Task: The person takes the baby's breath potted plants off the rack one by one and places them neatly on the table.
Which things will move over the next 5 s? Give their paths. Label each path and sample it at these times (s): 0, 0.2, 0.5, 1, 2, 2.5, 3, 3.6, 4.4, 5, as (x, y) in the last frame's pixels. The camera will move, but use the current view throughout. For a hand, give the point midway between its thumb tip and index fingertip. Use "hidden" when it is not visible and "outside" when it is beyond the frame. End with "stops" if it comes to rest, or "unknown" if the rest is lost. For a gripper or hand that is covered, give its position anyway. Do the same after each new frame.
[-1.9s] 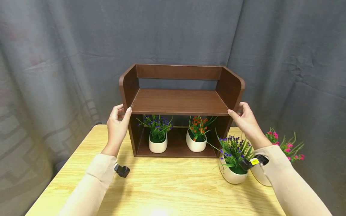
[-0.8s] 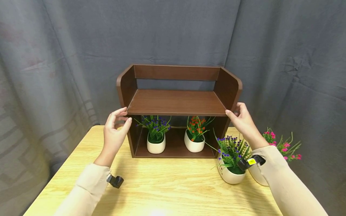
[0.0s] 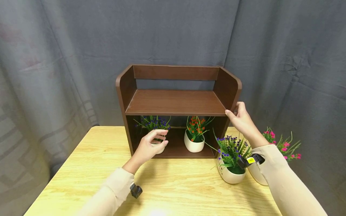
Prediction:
orange-flowered plant in white pot: (195, 137) (195, 137) (195, 137) (195, 137) (196, 137) (196, 137) (195, 138) (194, 142) (193, 150) (193, 156)
left hand: (169, 138) (178, 142) (187, 145) (192, 141) (195, 137) (195, 138) (195, 140) (194, 144) (193, 152) (193, 159)

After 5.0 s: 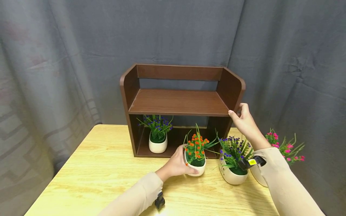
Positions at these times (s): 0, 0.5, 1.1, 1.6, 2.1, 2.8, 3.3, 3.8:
orange-flowered plant in white pot: (195, 156) (194, 160) (193, 163) stops
left hand: (195, 159) (194, 163) (193, 165) (192, 165) (184, 161) (167, 154) (159, 148) (156, 141)

